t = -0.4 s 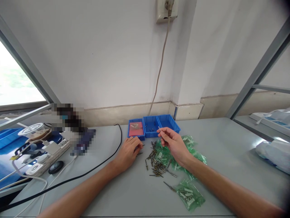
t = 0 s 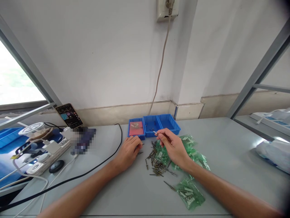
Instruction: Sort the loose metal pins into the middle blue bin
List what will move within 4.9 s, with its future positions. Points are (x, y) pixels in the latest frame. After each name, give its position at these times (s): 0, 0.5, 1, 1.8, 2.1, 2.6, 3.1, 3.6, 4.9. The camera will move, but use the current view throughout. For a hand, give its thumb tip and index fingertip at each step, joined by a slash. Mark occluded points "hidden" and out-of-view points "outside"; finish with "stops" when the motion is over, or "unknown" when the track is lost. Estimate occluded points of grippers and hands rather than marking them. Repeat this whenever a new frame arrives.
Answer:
thin metal pin: (142, 145) (142, 145) (142, 145) (143, 144) (143, 146) (148, 147) (153, 141) (154, 138) (159, 131)
left hand: (139, 145)/(140, 149) (140, 146)/(141, 150) (140, 145)/(141, 149) (143, 146)/(144, 147) (144, 147)/(146, 148) (145, 148)/(146, 149) (146, 150)/(144, 145) (147, 154)/(143, 146) (145, 151)/(144, 150)
right hand: (159, 133)/(157, 135) (158, 132)/(154, 133) (155, 137)/(156, 138) (159, 131)/(158, 134) (160, 129)/(160, 135) (151, 145)/(151, 147) (154, 141)/(156, 144) (158, 134)/(164, 139) (159, 130)/(158, 134)

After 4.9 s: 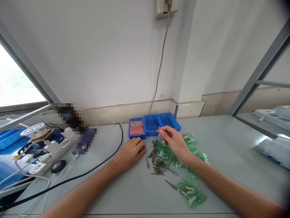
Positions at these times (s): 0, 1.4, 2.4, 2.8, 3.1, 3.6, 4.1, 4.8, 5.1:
thin metal pin: (159, 130) (159, 129) (158, 133) (158, 130) (158, 130) (158, 129) (155, 134) (157, 130) (154, 133)
right hand: (159, 129)/(159, 133) (159, 130)/(157, 133) (157, 133)/(158, 134) (158, 131)/(156, 134) (159, 132)/(158, 134) (159, 132)/(159, 134) (155, 135)/(158, 136) (158, 133)/(157, 135) (155, 136)/(157, 137)

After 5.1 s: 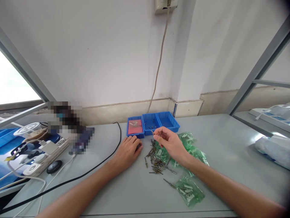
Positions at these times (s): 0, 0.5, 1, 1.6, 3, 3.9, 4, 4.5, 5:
thin metal pin: hidden hidden hidden hidden (154, 141) (155, 131) stops
right hand: (154, 135)/(155, 136) (154, 134)/(154, 136) (156, 132)/(157, 136) (157, 130)/(159, 137) (154, 137)/(155, 140) (156, 131)/(155, 135) stops

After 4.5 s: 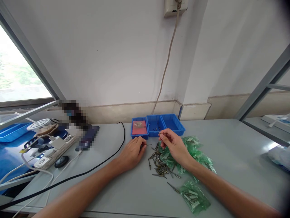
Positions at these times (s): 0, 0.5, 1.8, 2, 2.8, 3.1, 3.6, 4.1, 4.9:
thin metal pin: (160, 133) (159, 134) (158, 135) (154, 140) (157, 137) (161, 131) hidden hidden hidden
thin metal pin: hidden (147, 149) (147, 149) (147, 147) (148, 146) (148, 145) (150, 145) (151, 147) (158, 135)
right hand: (160, 134)/(160, 136) (160, 135)/(159, 139) (159, 136)/(158, 139) (155, 142)/(157, 143) (157, 140)/(158, 140) (161, 132)/(164, 139) (160, 134)/(158, 131) (157, 145)/(156, 148) (162, 137)/(160, 139)

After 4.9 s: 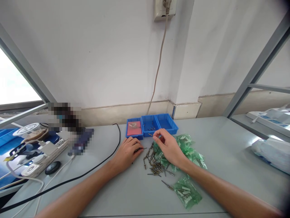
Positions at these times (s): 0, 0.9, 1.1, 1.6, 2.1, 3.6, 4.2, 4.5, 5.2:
thin metal pin: (152, 135) (152, 135) (152, 135) (156, 134) (155, 130) (154, 130) (153, 134) (158, 129) (156, 130)
thin metal pin: hidden hidden (147, 154) (145, 152) (144, 151) (141, 148) (141, 150) (140, 148) (140, 146)
left hand: (143, 149)/(144, 149) (141, 149)/(144, 150) (144, 152)/(147, 151) (144, 151)/(146, 151) (143, 150)/(142, 151) (141, 146)/(144, 144) stops
right hand: (156, 136)/(155, 138) (155, 136)/(155, 138) (156, 136)/(155, 138) (157, 134)/(156, 135) (157, 132)/(154, 134) (155, 132)/(154, 134) (154, 134)/(154, 136) (158, 129)/(156, 132) (156, 131)/(157, 133)

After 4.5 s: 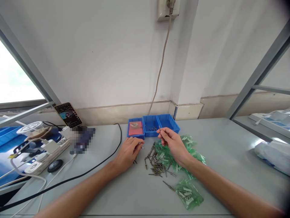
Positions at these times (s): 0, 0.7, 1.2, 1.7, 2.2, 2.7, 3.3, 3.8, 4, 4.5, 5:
thin metal pin: (159, 130) (157, 131) (158, 129) (158, 131) (155, 136) (155, 131) (154, 137) (154, 134) (155, 131) (154, 132) (155, 136)
right hand: (160, 130)/(157, 132) (158, 132)/(159, 133) (158, 131)/(159, 133) (159, 131)/(158, 133) (156, 136)/(156, 136) (156, 133)/(154, 136) (156, 137)/(156, 138) (155, 135)/(154, 138) (157, 134)/(154, 137) (155, 135)/(155, 138) (155, 136)/(158, 140)

